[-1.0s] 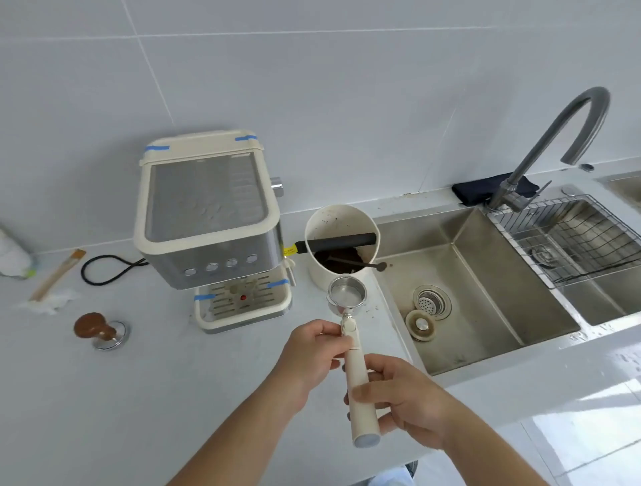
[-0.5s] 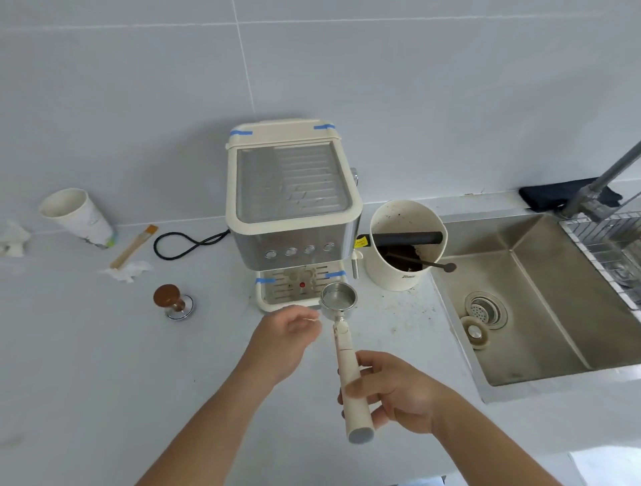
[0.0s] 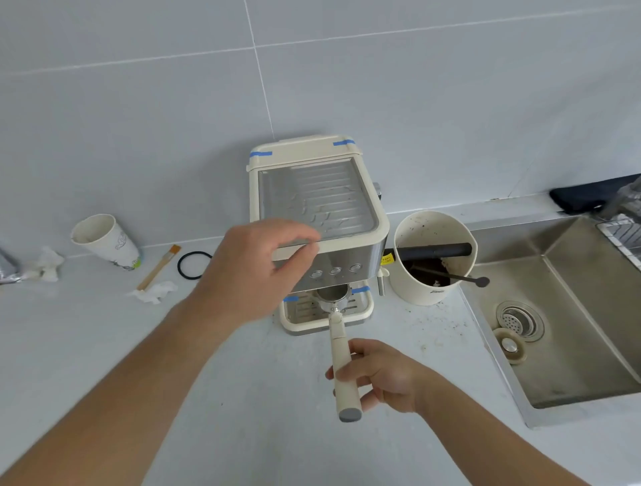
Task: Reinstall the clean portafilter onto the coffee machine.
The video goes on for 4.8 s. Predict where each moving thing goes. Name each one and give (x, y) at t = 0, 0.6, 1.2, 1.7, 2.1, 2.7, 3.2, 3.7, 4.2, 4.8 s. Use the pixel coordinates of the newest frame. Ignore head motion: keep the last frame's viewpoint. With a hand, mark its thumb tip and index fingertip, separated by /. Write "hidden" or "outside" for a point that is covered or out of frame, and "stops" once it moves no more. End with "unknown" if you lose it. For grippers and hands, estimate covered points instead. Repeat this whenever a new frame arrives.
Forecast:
cream-handled portafilter: (340, 351) (326, 332) (323, 321) (312, 325) (288, 313) (273, 306) (267, 305) (302, 319) (324, 321) (329, 320)
left hand: (309, 244)/(316, 238) (356, 236)/(357, 195) (356, 231)/(353, 198) (356, 233)/(353, 198) (357, 233)/(354, 198) (359, 232)/(355, 198) (358, 231)/(354, 198) (357, 233)/(353, 198) (357, 248)/(355, 198) (352, 228)/(353, 202)
right hand: (337, 380)/(331, 362) (319, 348)/(312, 326) (310, 334)/(309, 310) (293, 343)/(301, 319) (271, 319)/(281, 301) (254, 308)/(272, 291) (248, 309)/(268, 289) (284, 331)/(289, 306) (306, 341)/(306, 318) (315, 330)/(312, 314)

